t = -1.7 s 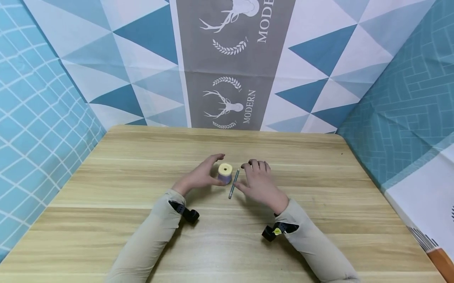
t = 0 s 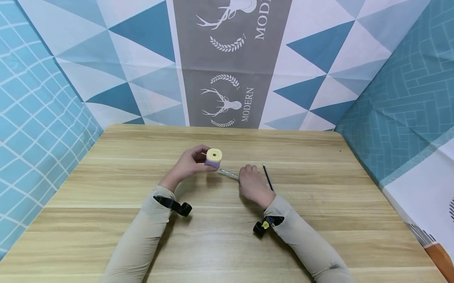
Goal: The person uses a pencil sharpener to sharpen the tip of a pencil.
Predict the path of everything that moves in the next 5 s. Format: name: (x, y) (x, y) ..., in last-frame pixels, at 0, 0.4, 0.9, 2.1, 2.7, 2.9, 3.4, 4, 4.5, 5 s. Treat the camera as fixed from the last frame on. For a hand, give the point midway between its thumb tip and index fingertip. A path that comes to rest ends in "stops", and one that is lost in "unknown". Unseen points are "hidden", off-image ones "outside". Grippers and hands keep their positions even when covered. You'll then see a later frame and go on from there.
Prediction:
purple and yellow pencil sharpener: (213, 159) (211, 151) (207, 150) (222, 160) (219, 165) (219, 166) (222, 165) (223, 165) (224, 168) (219, 163)
green pencil: (233, 175) (242, 158) (247, 151) (245, 161) (243, 167) stops
left hand: (210, 161) (205, 152) (200, 149) (218, 157) (221, 162) (222, 162) (225, 160) (225, 161) (226, 164) (222, 158)
right hand: (240, 182) (246, 163) (256, 153) (243, 163) (236, 168) (237, 168) (238, 165) (236, 169) (239, 168) (235, 166)

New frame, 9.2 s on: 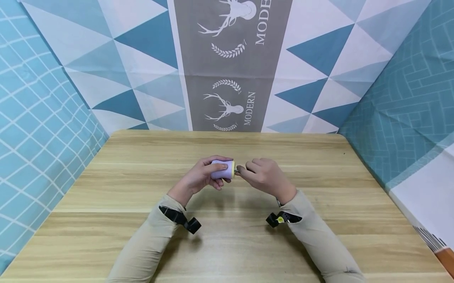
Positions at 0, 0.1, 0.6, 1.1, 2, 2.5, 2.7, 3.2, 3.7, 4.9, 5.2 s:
green pencil: (238, 171) (238, 171) (240, 172) (239, 174) (242, 169) (237, 171) (240, 170) (238, 172) (240, 170) (240, 175) (249, 179)

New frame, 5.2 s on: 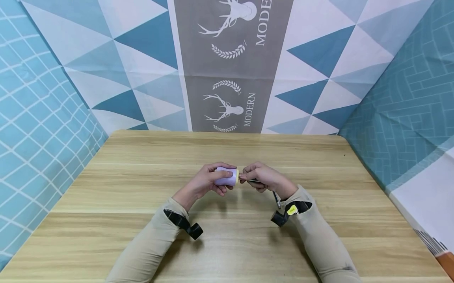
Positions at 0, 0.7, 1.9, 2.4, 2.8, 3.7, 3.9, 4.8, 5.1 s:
green pencil: (248, 180) (238, 171) (238, 175) (242, 171) (238, 173) (240, 176) (239, 176) (238, 172) (242, 173)
left hand: (229, 172) (224, 164) (227, 170) (224, 164) (225, 165) (229, 171) (228, 170) stops
right hand: (238, 181) (233, 172) (237, 177) (235, 172) (234, 172) (238, 178) (237, 178) (234, 176) (237, 179)

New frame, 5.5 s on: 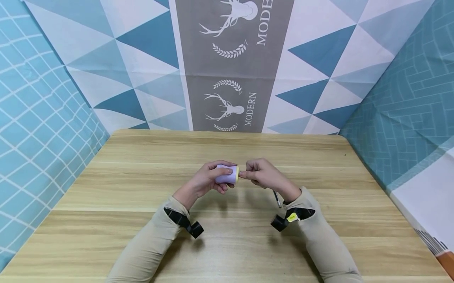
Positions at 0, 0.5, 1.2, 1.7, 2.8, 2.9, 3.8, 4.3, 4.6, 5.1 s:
left hand: (230, 170) (228, 167) (224, 163) (227, 168) (225, 165) (225, 165) (229, 169) (224, 164) stops

